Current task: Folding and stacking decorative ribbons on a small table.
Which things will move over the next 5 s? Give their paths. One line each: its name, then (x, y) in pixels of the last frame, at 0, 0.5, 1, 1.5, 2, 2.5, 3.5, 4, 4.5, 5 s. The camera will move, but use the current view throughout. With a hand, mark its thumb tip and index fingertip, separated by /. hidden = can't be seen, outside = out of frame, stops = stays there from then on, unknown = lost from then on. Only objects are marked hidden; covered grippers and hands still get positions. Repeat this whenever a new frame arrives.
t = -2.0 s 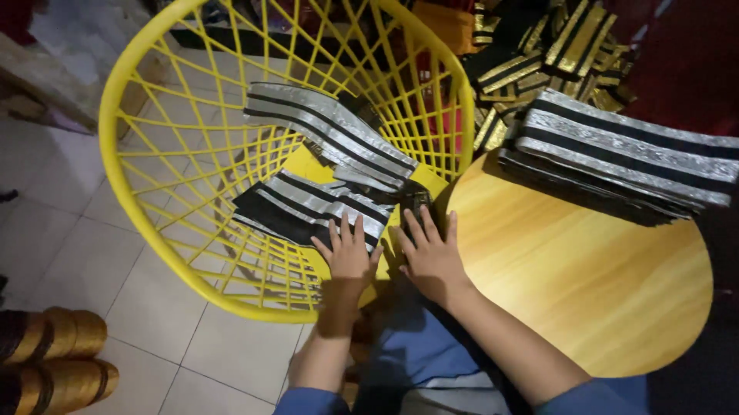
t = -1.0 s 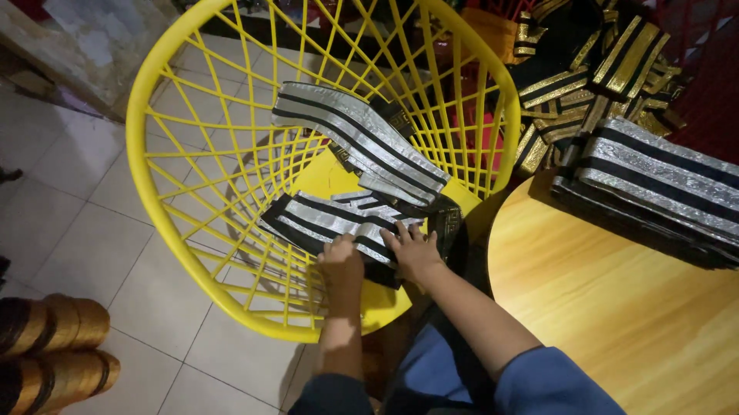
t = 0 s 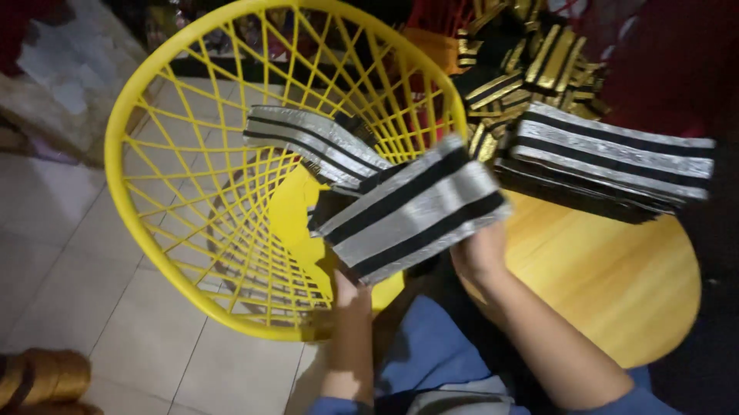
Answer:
silver and black striped ribbon: (406, 213) (478, 223) (470, 264) (464, 259) (442, 284) (425, 292) (605, 304) (579, 285) (583, 358) (691, 298)
left hand: (332, 243)/(342, 228) (338, 205)/(354, 178) (353, 222)/(354, 200) (310, 191)/(318, 173) (182, 205)/(198, 173) (234, 162)/(257, 144) (635, 312)/(647, 275) (606, 326)/(609, 275) (675, 315)/outside (573, 288)/(567, 253)
right hand: (472, 197)/(459, 182) (664, 252)/(635, 228) (737, 307)/(728, 280) (735, 305)/outside outside (652, 327)/(665, 280) (737, 314)/outside (627, 354)/(713, 317) (685, 312)/(713, 301) outside

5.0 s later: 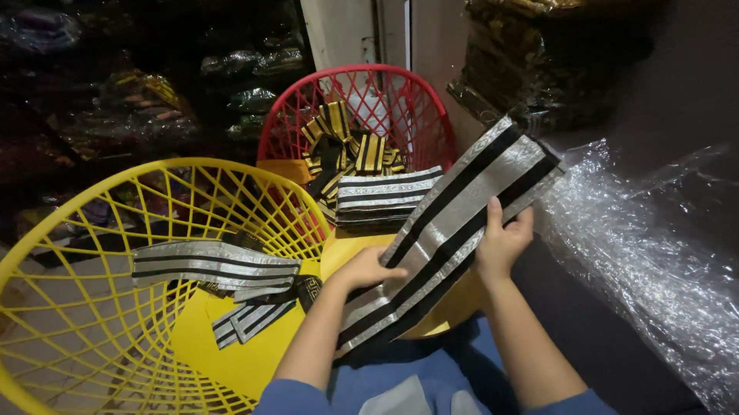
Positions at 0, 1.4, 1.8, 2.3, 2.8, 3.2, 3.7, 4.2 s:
silver and black striped ribbon: (433, 242) (379, 279) (370, 271) (348, 278) (385, 276) (400, 270) (405, 270) (407, 272)
left hand: (406, 276)/(402, 259) (257, 280)/(252, 281) (240, 253)/(252, 225) (267, 242)/(283, 229) (367, 227)/(366, 235) (422, 242)/(414, 231) (414, 257)/(409, 227) (400, 273)/(388, 256)
right hand: (494, 200)/(501, 199) (503, 249)/(507, 246) (477, 233)/(482, 236) (380, 292)/(365, 267) (392, 301)/(385, 287) (401, 306)/(396, 298) (409, 305)/(406, 299) (407, 305)/(403, 297)

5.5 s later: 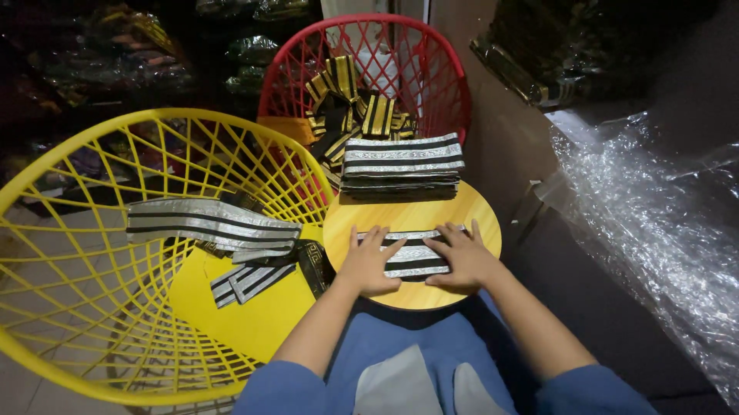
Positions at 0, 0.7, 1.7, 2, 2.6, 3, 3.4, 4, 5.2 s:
silver and black striped ribbon: (413, 255) (413, 254) (416, 241) (412, 238) (408, 209) (400, 167) (395, 151) (394, 163) (410, 157)
left hand: (399, 285)/(405, 240) (390, 255)/(379, 233) (366, 248)/(369, 223) (367, 246)/(343, 221) (360, 201)/(338, 182) (347, 167)/(339, 154) (347, 141)/(339, 127) (366, 156)/(360, 137) (364, 185)/(349, 158)
right hand: (427, 284)/(422, 239) (445, 247)/(453, 226) (473, 238)/(468, 217) (464, 231)/(467, 214) (462, 198)/(470, 195) (453, 147)/(464, 128) (441, 132)/(441, 118) (426, 155)/(421, 132) (369, 190)/(373, 157)

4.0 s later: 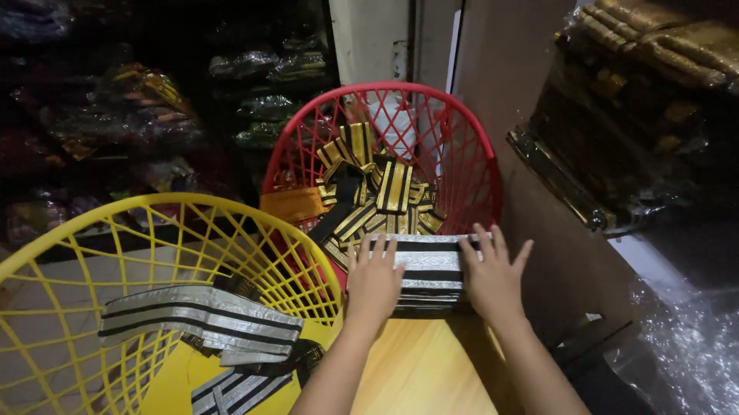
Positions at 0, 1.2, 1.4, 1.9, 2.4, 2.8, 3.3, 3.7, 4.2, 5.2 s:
silver and black striped ribbon: (430, 262) (450, 250) stops
silver and black striped ribbon: (203, 317) (203, 317) (203, 317) (203, 317) (203, 317) (203, 317) (211, 308) (203, 309) (219, 339) (360, 347)
left hand: (398, 262)/(392, 238) (396, 309)/(379, 273) (368, 335)/(349, 303) (305, 381)/(279, 355) (297, 377)/(278, 346) (301, 380)/(281, 349) (302, 380)/(287, 355) (306, 361)/(271, 343) (264, 354)/(274, 339) (254, 312)/(230, 327)
right hand: (470, 264)/(466, 236) (401, 316)/(409, 275) (372, 350)/(373, 310) (323, 397)/(313, 360) (297, 357)/(291, 339) (298, 349)/(298, 338) (297, 353)/(302, 346) (290, 339)/(292, 334) (286, 341)/(287, 326) (512, 399)/(509, 356)

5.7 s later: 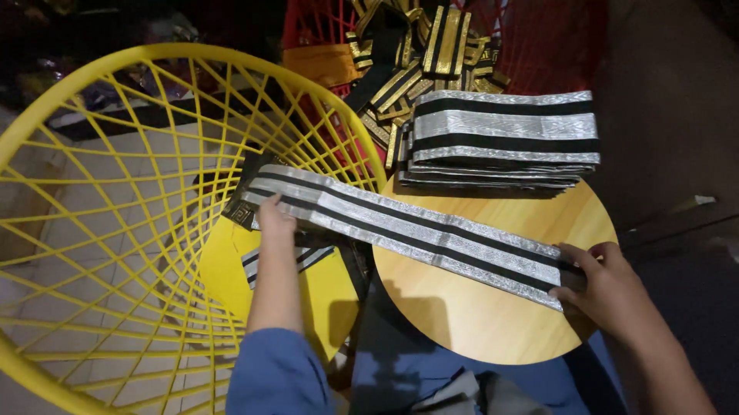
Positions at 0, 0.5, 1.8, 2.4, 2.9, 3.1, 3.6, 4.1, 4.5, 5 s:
silver and black striped ribbon: (398, 227) (359, 236) (394, 261) (400, 298) (423, 331) (491, 340) (514, 306) (484, 300) (484, 301) (450, 305)
left hand: (278, 191)/(271, 184) (153, 194)/(187, 187) (199, 174)/(216, 167) (255, 216)/(254, 176) (448, 250)/(461, 122) (546, 302)/(634, 163) (515, 265)/(617, 222) (460, 249)/(505, 218) (464, 254)/(487, 239) (510, 283)/(472, 256)
right hand: (556, 292)/(567, 247) (582, 268)/(597, 271) (583, 256)/(588, 243) (696, 262)/outside (642, 271)/(663, 232) (663, 270)/(618, 233) (615, 257)/(663, 222) (563, 280)/(569, 246) (551, 287)/(552, 260) (577, 262)/(616, 234)

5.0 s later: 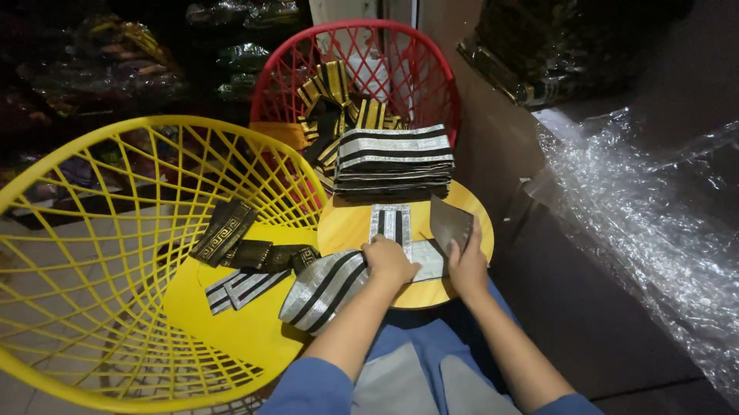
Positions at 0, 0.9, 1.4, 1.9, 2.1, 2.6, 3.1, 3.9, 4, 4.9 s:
silver and black striped ribbon: (364, 271) (394, 264) (423, 254) (408, 252) (399, 255) (393, 254) (377, 253) (389, 244) (390, 250) (407, 259)
left hand: (415, 267)/(387, 253) (420, 287)/(409, 248) (349, 285)/(346, 243) (266, 280)/(273, 251) (234, 283)/(236, 266) (218, 272)/(237, 251) (263, 252)/(266, 244) (376, 275)/(365, 236) (388, 284)/(371, 244) (405, 297)/(389, 242)
right hand: (454, 242)/(473, 219) (477, 226)/(473, 233) (523, 227)/(527, 226) (527, 235)/(533, 234) (531, 233)/(543, 226) (525, 228)/(562, 224) (450, 234)/(456, 230) (404, 269)/(402, 246) (407, 274)/(407, 255) (399, 298)/(391, 246)

